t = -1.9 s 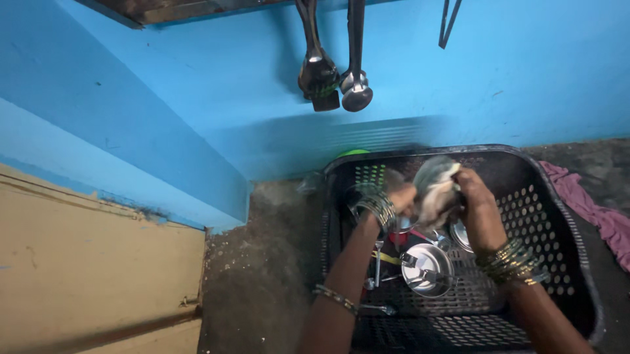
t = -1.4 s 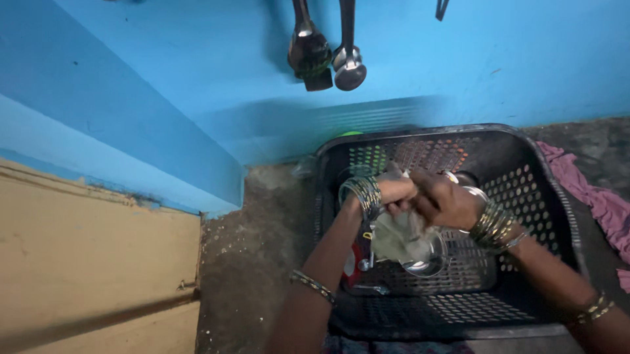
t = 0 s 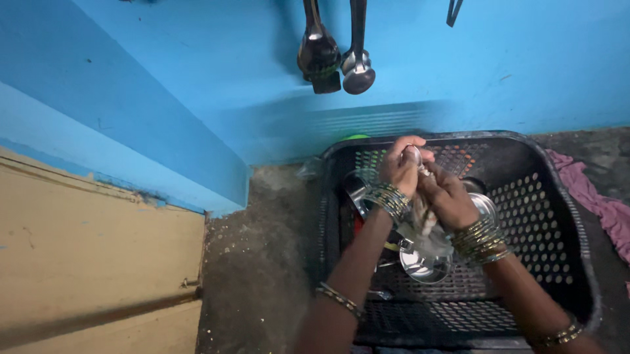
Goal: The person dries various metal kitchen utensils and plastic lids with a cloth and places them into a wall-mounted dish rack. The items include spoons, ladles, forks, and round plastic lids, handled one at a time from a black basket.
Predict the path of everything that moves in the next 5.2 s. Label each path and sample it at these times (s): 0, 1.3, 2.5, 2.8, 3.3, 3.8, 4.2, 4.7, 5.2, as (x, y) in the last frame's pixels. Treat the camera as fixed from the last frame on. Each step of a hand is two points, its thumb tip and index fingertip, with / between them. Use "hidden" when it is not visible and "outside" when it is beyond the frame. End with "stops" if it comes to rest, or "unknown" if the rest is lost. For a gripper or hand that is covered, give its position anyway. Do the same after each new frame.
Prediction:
pale striped cloth: (425, 224) (419, 245) (445, 158) (469, 195) (477, 137) (541, 11) outside outside outside
steel spoon: (416, 162) (411, 169) (412, 154) (412, 151) (466, 97) outside outside outside outside
left hand: (412, 145)/(420, 142) (415, 171)/(418, 165) (432, 180)/(424, 161) (413, 165)/(411, 149) (459, 98)/(461, 94) (503, 9)/outside outside outside outside
right hand: (422, 179)/(412, 167) (426, 200)/(414, 207) (458, 151)/(456, 147) (480, 159)/(477, 145) (489, 93)/(479, 89) outside outside outside outside

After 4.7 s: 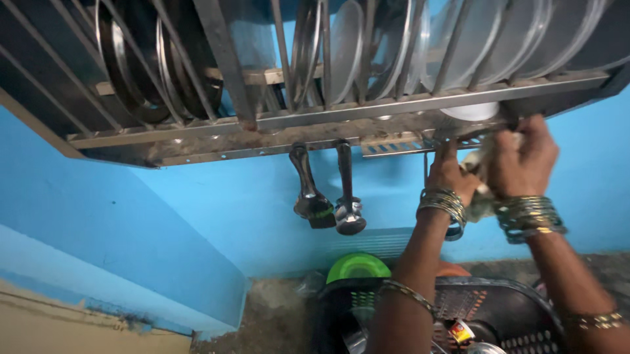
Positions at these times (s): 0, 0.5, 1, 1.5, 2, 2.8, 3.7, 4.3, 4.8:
pale striped cloth: (480, 177) (473, 186) (475, 210) (478, 287) outside outside outside outside outside
steel spoon: (477, 135) (472, 137) (458, 140) (437, 189) stops
left hand: (476, 176)/(448, 140) (461, 183)/(447, 149) (474, 186)/(454, 143) (467, 277)/(458, 251) outside outside outside outside outside
right hand: (505, 134)/(511, 140) (495, 137)/(499, 138) (458, 142)/(468, 139) (469, 261)/(467, 249) outside outside outside outside outside/(445, 350)

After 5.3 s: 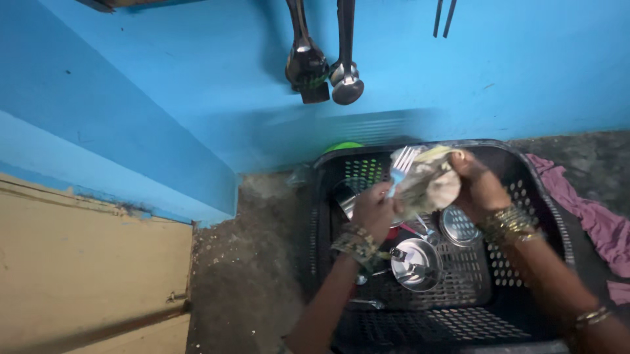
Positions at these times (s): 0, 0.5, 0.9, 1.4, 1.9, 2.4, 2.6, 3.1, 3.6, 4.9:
pale striped cloth: (429, 182) (411, 187) (420, 206) (399, 240) (402, 247) (409, 240) (409, 241) (431, 181) (418, 246) (456, 173)
steel fork: (397, 175) (427, 171) (410, 179) (405, 192) (396, 199) (386, 173) (385, 169) (399, 194) hidden (380, 180)
left hand: (391, 198)/(399, 189) (426, 200)/(423, 194) (418, 186)/(397, 181) (393, 151)/(405, 161) (375, 143)/(388, 150) (391, 160)/(384, 164) (398, 177)/(400, 170) (400, 203)/(390, 200) (408, 216)/(399, 205) (374, 197)/(368, 197)
right hand: (452, 154)/(432, 156) (424, 180)/(416, 179) (422, 189)/(416, 181) (404, 222)/(395, 203) (421, 222)/(408, 222) (416, 208)/(405, 216) (419, 205)/(405, 209) (444, 188)/(429, 168) (417, 206)/(414, 203) (504, 140)/(468, 139)

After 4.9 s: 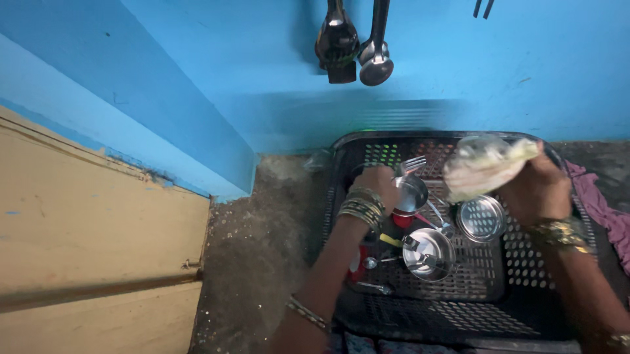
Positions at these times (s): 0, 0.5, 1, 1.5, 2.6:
pale striped cloth: (484, 167) (492, 176) (501, 182) (460, 196) (460, 157)
steel fork: (404, 169) (414, 160) (420, 161) (430, 161) (439, 162)
left hand: (396, 185)/(390, 185) (407, 172)/(402, 174) (413, 181)/(406, 176) (425, 180)/(415, 176) (431, 185)/(433, 176)
right hand: (541, 136)/(501, 133) (514, 139)/(489, 134) (510, 146)/(490, 140) (446, 182)/(435, 177) (480, 148)/(466, 141)

